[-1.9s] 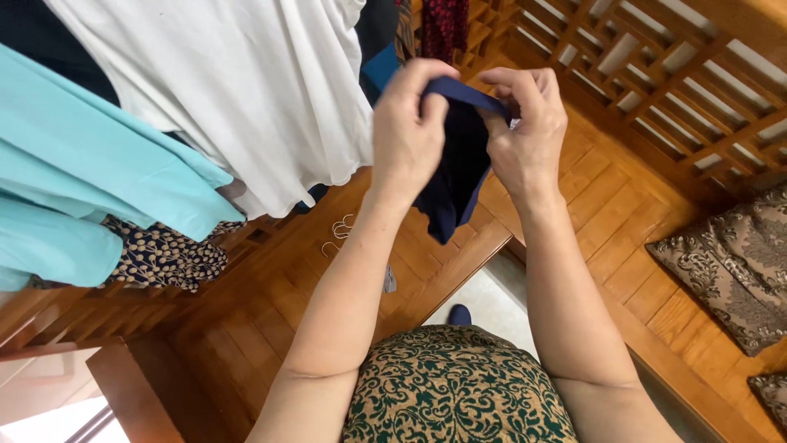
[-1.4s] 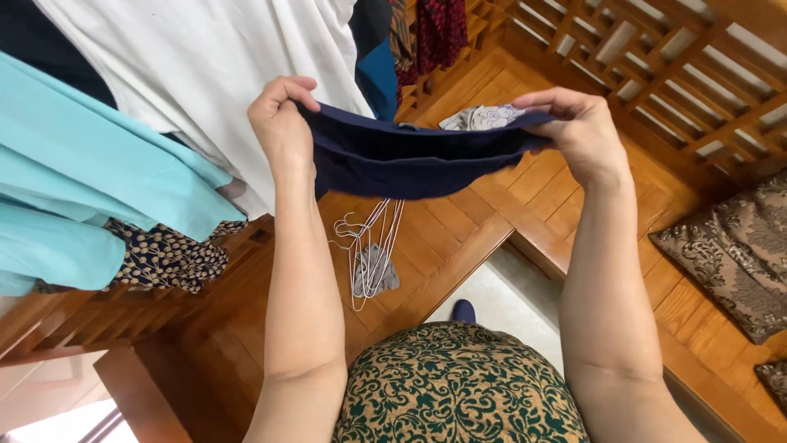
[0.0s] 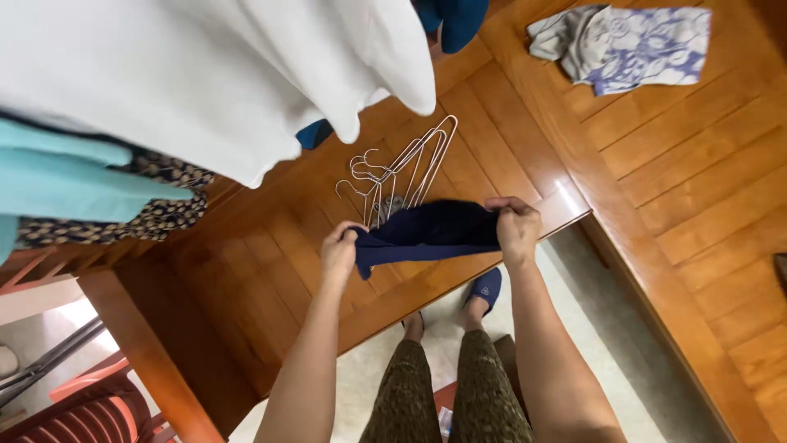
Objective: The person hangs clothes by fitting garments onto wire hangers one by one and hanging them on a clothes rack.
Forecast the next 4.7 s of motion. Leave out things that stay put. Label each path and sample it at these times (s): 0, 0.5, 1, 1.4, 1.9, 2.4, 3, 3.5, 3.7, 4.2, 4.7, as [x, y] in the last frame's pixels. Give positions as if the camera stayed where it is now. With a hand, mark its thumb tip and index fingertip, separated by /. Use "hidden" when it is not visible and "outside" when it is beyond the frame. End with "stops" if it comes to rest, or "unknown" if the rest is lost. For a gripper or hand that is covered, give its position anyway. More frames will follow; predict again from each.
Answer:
navy blue underwear: [428, 234] [434, 198] [439, 182] [474, 201] [533, 214] outside hidden hidden hidden hidden hidden
white wire hanger: [409, 172] [409, 172] [409, 172] [488, 174] [590, 173] hidden hidden hidden hidden hidden hidden
left hand: [352, 231]/[363, 226] [392, 189]/[389, 180] [403, 203]/[398, 192] [471, 200]/[475, 180] [548, 241]/[566, 210] unknown
right hand: [509, 212]/[491, 202] [479, 169]/[468, 159] [475, 170]/[464, 160] [492, 173]/[484, 169] [606, 197]/[602, 191] unknown

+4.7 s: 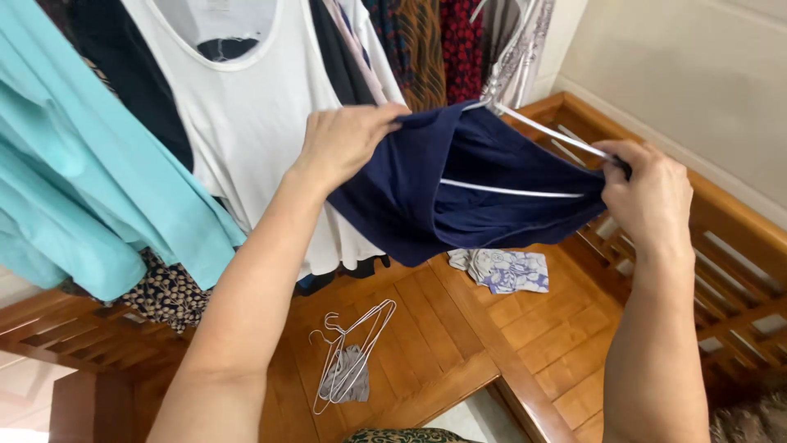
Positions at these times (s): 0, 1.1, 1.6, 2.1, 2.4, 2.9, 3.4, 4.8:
navy blue underwear: [467, 187] [297, 209] [11, 130] [25, 111] outside [68, 173] stops
gray underwear: [346, 374] [346, 374] [346, 374] [346, 374] [346, 374] [346, 374] [346, 374] [446, 298]
white wire hanger: [492, 154] [312, 169] [28, 94] [27, 89] hidden hidden hidden hidden
left hand: [393, 124]/[406, 109] [172, 174]/[172, 168] outside outside [66, 161]/outside [282, 250]/[256, 216] [365, 311]/[346, 283] [405, 364]/[398, 355]
right hand: [600, 154]/[598, 139] [408, 153]/[410, 142] [69, 63]/[82, 56] [7, 38]/[5, 27] [41, 60]/[46, 31] [309, 183]/[303, 181] [406, 270]/[402, 264] [458, 305]/[459, 305]

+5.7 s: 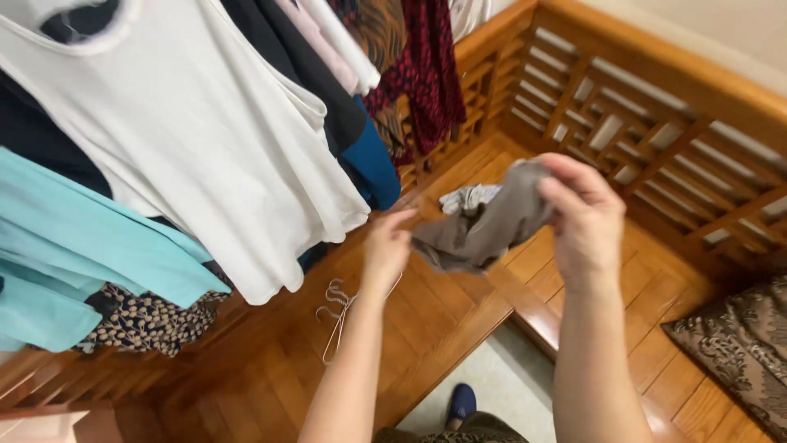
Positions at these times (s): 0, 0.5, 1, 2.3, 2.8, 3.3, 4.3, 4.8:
gray underwear: [486, 224] [464, 292] [391, 290] [423, 318] [495, 292] [494, 289] [462, 259] [443, 225]
left hand: [405, 227]/[412, 210] [445, 220]/[449, 219] [365, 228]/[371, 206] [374, 213]/[379, 209] [489, 296]/[492, 275] [451, 223]/[491, 221] [352, 196]/[420, 185] [439, 226]/[456, 216]
right hand: [548, 185]/[551, 162] [533, 223]/[545, 186] [490, 228]/[496, 183] [513, 242]/[496, 250] [550, 221]/[522, 218] [592, 243]/[585, 245] [582, 224]/[589, 213] [448, 223]/[451, 208]

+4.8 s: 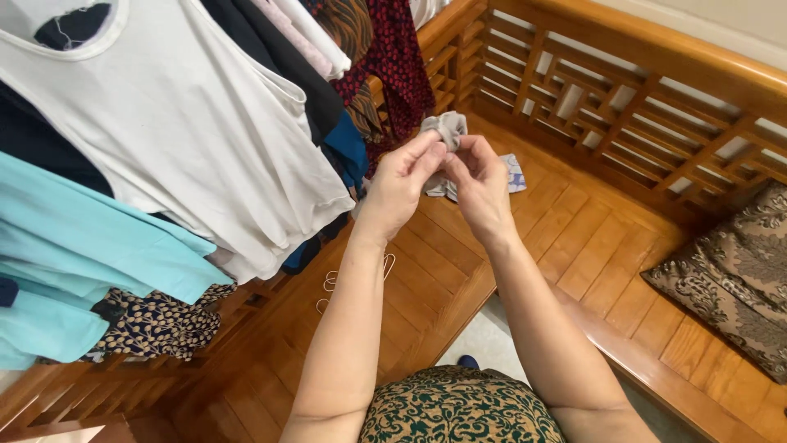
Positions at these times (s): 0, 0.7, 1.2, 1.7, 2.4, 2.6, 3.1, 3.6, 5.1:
gray underwear: [444, 145] [395, 187] [434, 144] [426, 218] [451, 208] [442, 208] [477, 187] [433, 210] [522, 157]
left hand: [441, 147]/[454, 141] [301, 139]/[297, 124] [324, 170]/[330, 149] [355, 171]/[360, 168] [399, 185]/[402, 174] [389, 179]/[396, 169] [432, 197]/[441, 195] [410, 157]/[451, 161] [404, 177]/[403, 170]
right hand: [447, 153]/[448, 142] [495, 204]/[483, 180] [531, 168]/[523, 144] [500, 207]/[493, 203] [485, 169]/[479, 174] [468, 216]/[472, 204] [521, 146]/[491, 143] [482, 181]/[486, 181] [584, 109]/[573, 109]

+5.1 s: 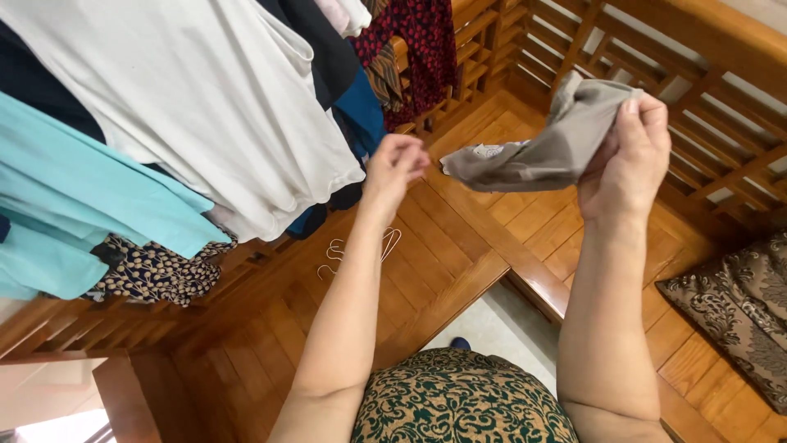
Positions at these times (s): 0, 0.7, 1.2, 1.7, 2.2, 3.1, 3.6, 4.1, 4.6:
gray underwear: [553, 145] [584, 153] [515, 191] [457, 192] [420, 136] [465, 164] [460, 119] [413, 214] [356, 276]
left hand: [421, 151]/[420, 143] [456, 178]/[450, 154] [447, 138]/[478, 142] [447, 108]/[458, 110] [294, 77]/[319, 74] [390, 170]/[379, 174] [356, 149]/[360, 118] [363, 237]/[359, 211] [321, 304]/[310, 288]
right hand: [635, 96]/[622, 96] [716, 107]/[705, 112] [601, 157]/[599, 147] [489, 213]/[480, 205] [522, 157]/[528, 162] [555, 140]/[561, 125] [567, 116]/[558, 92] [472, 201]/[465, 190] [395, 245]/[387, 242]

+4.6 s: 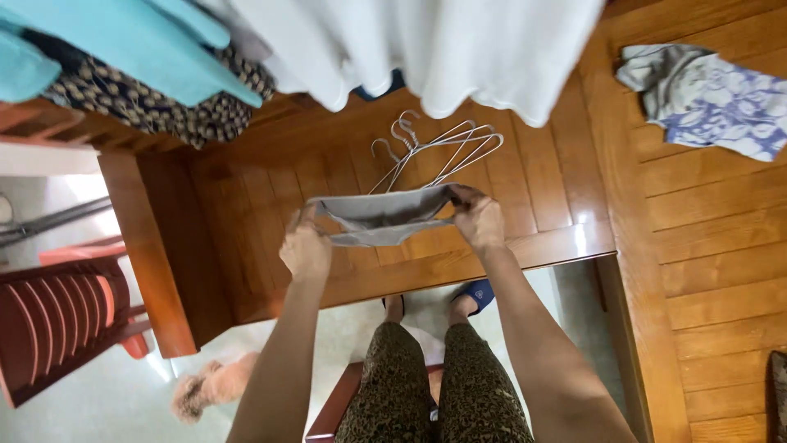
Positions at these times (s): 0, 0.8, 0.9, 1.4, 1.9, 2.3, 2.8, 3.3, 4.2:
gray underwear: [384, 217] [380, 202] [383, 198] [372, 187] [378, 174] [450, 264] hidden hidden hidden
white wire hanger: [437, 158] [437, 158] [432, 182] [440, 178] [521, 205] [752, 313] hidden hidden hidden
left hand: [321, 230]/[317, 201] [350, 205]/[347, 183] [353, 204]/[351, 181] [358, 202]/[360, 178] [369, 206]/[382, 169] [421, 246]/[475, 207] unknown
right hand: [463, 203]/[454, 188] [420, 183]/[424, 180] [424, 180]/[428, 179] [448, 176]/[456, 172] [540, 196]/[546, 191] outside/[737, 294] unknown

